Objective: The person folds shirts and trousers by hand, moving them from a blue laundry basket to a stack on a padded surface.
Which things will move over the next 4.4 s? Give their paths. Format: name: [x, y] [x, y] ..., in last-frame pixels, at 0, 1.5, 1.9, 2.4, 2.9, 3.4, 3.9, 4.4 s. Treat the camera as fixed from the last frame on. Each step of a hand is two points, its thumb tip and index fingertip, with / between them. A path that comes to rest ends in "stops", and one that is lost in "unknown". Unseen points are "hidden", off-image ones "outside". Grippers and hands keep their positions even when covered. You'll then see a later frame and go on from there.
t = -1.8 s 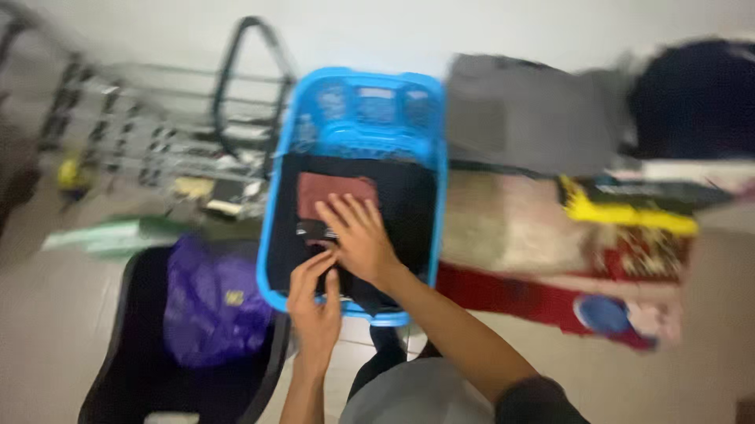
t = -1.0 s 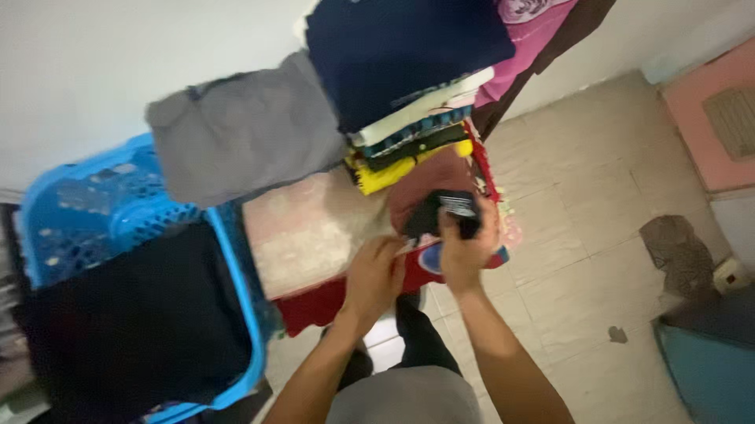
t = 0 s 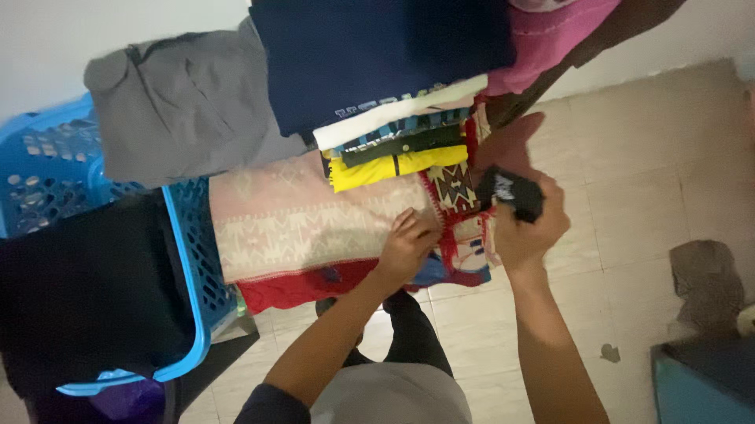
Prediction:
maroon underwear with black waistband: [510, 168] [428, 192] [431, 186] [449, 189] stops
folded black garment: [92, 292] [92, 292] [92, 292] [92, 292] [92, 292] [95, 268] [96, 270] [35, 300]
pink and cream patterned mat: [319, 221] [294, 212] stops
left hand: [433, 246]/[438, 236] [319, 220]/[289, 188] [355, 223]/[332, 185] [361, 245]/[340, 196] [110, 280]/[60, 256] [67, 266]/[21, 246] [62, 266]/[19, 247] outside
right hand: [510, 188]/[529, 173] [377, 208]/[407, 170] [393, 175]/[436, 143] [387, 198]/[431, 159] [155, 261]/[157, 229] [135, 218]/[153, 177] [136, 253]/[143, 213] outside

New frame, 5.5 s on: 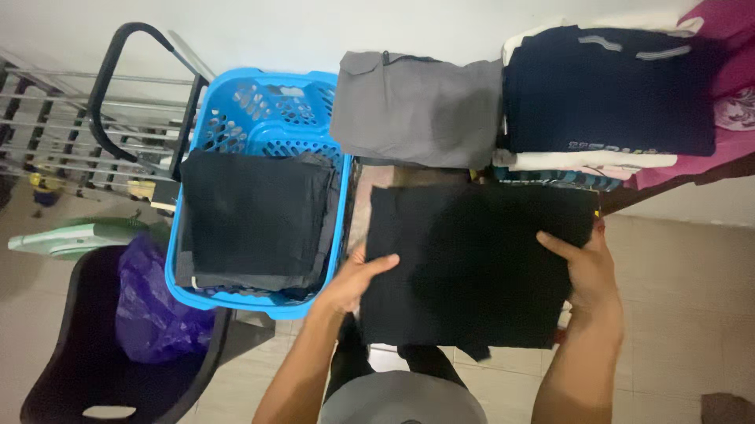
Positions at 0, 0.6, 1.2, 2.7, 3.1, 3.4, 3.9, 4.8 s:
folded black garment: [472, 265] [437, 225] [435, 216] [435, 216] [435, 216] [435, 216] [435, 216] hidden
folded charcoal trousers: [254, 216] [254, 216] [254, 216] [235, 211] [215, 204] [328, 213] [468, 243] [436, 211]
left hand: [394, 260]/[395, 238] [387, 211]/[371, 184] [437, 216]/[427, 184] [245, 199]/[221, 174] [203, 193]/[188, 177] [226, 219]/[268, 193] [418, 257]/[410, 222] [397, 228]/[375, 195]
right hand: [539, 235]/[549, 209] [484, 210]/[521, 186] [443, 221]/[470, 188] [277, 211]/[300, 187] [235, 197]/[248, 174] [380, 216]/[411, 177] [514, 234]/[534, 225] [473, 198]/[508, 182]

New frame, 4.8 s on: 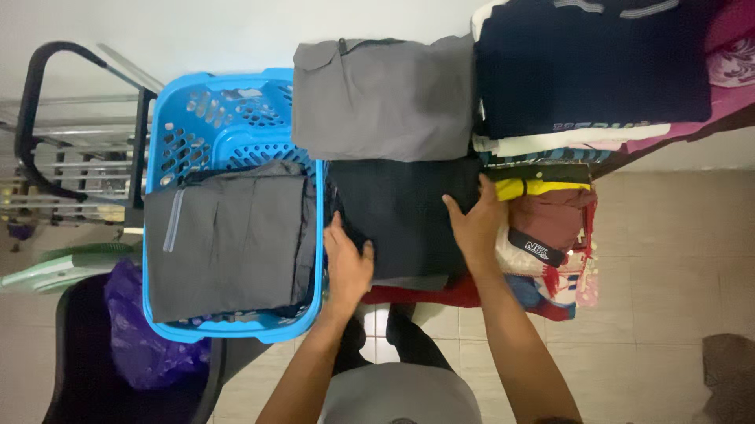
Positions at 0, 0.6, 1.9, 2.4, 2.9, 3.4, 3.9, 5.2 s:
folded gray trousers with pale stripe: [226, 245] [226, 245] [268, 240] [260, 240] [239, 239] [279, 247] [453, 259] [427, 218]
left hand: [367, 242]/[339, 211] [412, 200]/[398, 167] [223, 240]/[189, 216] [208, 237]/[180, 216] [186, 236]/[162, 215] [166, 234]/[180, 201] [380, 274]/[372, 230] [418, 218]/[406, 179]
right hand: [445, 196]/[481, 174] [419, 196]/[441, 162] [277, 213]/[287, 194] [249, 250]/[269, 226] [237, 250]/[243, 227] [271, 302]/[280, 230] [496, 258]/[507, 228] [434, 199]/[460, 162]

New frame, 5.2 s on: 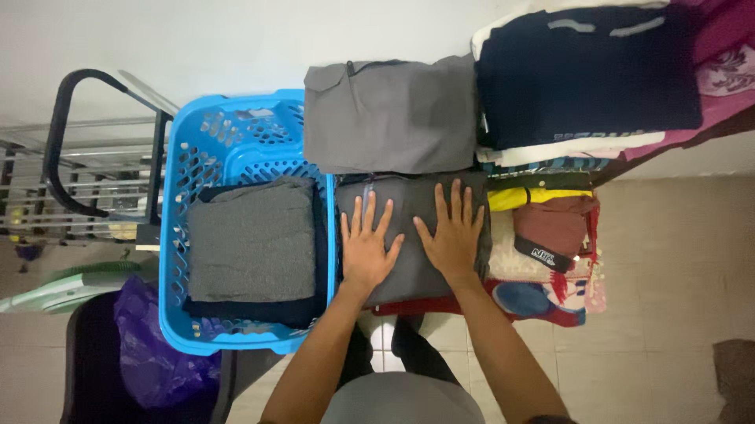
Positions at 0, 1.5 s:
left hand: [401, 237]/[389, 201] [221, 260]/[189, 242]
right hand: [416, 219]/[439, 184] [261, 244]/[292, 211]

